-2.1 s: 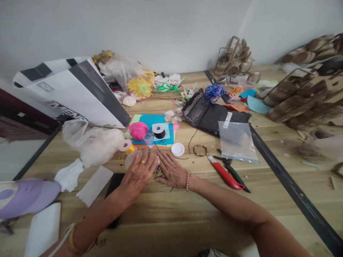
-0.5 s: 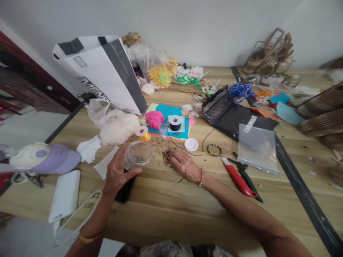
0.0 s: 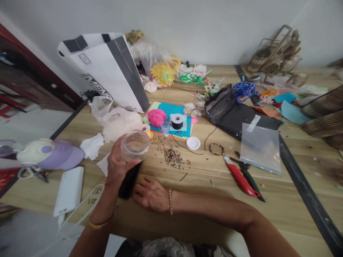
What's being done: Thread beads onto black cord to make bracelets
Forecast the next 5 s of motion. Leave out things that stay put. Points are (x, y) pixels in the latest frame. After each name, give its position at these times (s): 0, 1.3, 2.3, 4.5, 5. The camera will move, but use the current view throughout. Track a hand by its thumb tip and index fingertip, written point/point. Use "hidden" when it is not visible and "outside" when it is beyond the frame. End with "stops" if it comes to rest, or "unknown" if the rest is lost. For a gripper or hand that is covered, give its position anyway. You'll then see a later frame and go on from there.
clear round jar: (134, 146) (141, 152) (148, 174) stops
left hand: (142, 160)/(126, 135) (146, 163)/(136, 143) (152, 184)/(143, 160) (44, 166)/(40, 171) unknown
right hand: (136, 199)/(137, 199) (163, 170)/(163, 171) (219, 150)/(218, 150) (166, 211)/(166, 213) (174, 198)/(176, 199)

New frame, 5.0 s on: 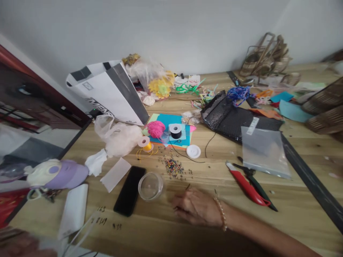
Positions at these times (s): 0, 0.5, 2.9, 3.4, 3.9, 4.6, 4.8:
clear round jar: (151, 187) (151, 187) hidden hidden (72, 151) stops
right hand: (177, 212)/(179, 213) (178, 188)/(180, 189) (180, 184)/(180, 188) (181, 179)/(180, 181) (176, 159)/(170, 158) (178, 160)/(176, 161) (177, 160)/(176, 161)

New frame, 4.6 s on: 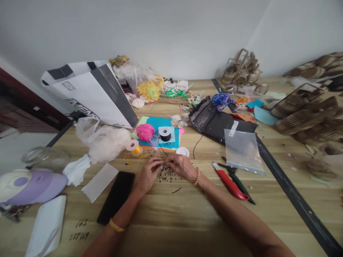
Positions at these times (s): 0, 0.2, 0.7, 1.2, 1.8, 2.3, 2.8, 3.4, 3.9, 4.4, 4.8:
left hand: (163, 166)/(166, 164) (164, 166)/(166, 167) (163, 166)/(166, 165) (165, 165)/(168, 161) (166, 165)/(168, 163) (163, 162)/(164, 159) (163, 161)/(165, 158) (163, 161)/(166, 159) (161, 164)/(165, 163) (158, 167)/(164, 166) (154, 171)/(160, 170)
right hand: (167, 163)/(166, 164) (167, 163)/(165, 164) (169, 159)/(169, 161) (172, 154)/(171, 158) (171, 156)/(171, 159) (168, 162)/(168, 161) (166, 164)/(162, 156) (168, 164)/(165, 163) (165, 161)/(161, 160) (160, 162)/(157, 159) (150, 162)/(146, 155)

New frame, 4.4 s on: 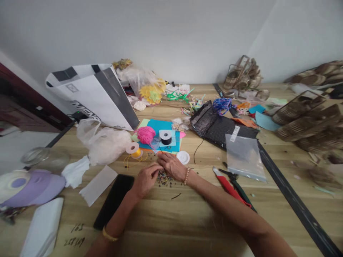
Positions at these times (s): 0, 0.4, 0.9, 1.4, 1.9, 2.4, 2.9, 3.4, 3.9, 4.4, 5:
pile of small multicolored beads: (166, 178) (166, 178) (164, 177) (166, 180) hidden hidden hidden hidden (164, 168) stops
left hand: (158, 171)/(164, 171) (154, 175)/(160, 174) (151, 173)/(157, 171) (151, 172)/(150, 171) (145, 169)/(144, 169) (145, 167)/(142, 171) (151, 178)/(154, 181) (148, 180)/(153, 177) (144, 180)/(148, 178) (147, 180)/(148, 183) (146, 180)/(147, 184)
right hand: (160, 166)/(157, 163) (150, 166)/(146, 158) (158, 172)/(154, 164) (148, 181)/(145, 167) (151, 177)/(146, 169) (154, 178)/(148, 169) (155, 177)/(149, 168) (159, 174)/(152, 167) (151, 180)/(151, 177) (155, 176)/(155, 175) (150, 184)/(149, 178)

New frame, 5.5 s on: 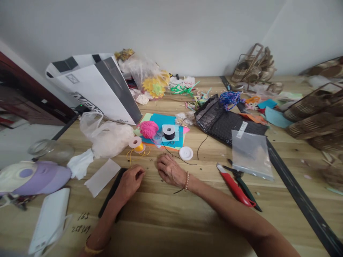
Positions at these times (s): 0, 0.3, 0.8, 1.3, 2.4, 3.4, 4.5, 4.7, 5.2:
pile of small multicolored beads: (170, 163) (171, 164) (169, 160) hidden (172, 169) (176, 174) stops
left hand: (143, 173)/(144, 176) (140, 171)/(140, 174) (156, 202)/(154, 207) (194, 224)/(194, 224) (165, 156)/(172, 151) (155, 150)/(165, 148) (175, 167)/(176, 167) stops
right hand: (159, 171)/(157, 171) (147, 179)/(145, 167) (153, 182)/(154, 163) (163, 174)/(159, 157) (176, 177)/(172, 164) (166, 159)/(166, 162) (179, 154)/(180, 154) (182, 153)/(183, 155) (189, 149)/(190, 151)

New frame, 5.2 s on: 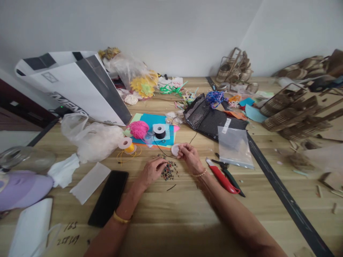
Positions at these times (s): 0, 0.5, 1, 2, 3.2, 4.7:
left hand: (167, 164)/(170, 164) (166, 163)/(170, 164) (164, 163)/(168, 163) (165, 162)/(167, 161) (164, 162)/(165, 163) (159, 157)/(162, 151)
right hand: (179, 146)/(180, 148) (168, 162)/(170, 163) (173, 160)/(171, 163) (171, 160)/(170, 163) (203, 176)/(205, 180) (192, 220)/(187, 190)

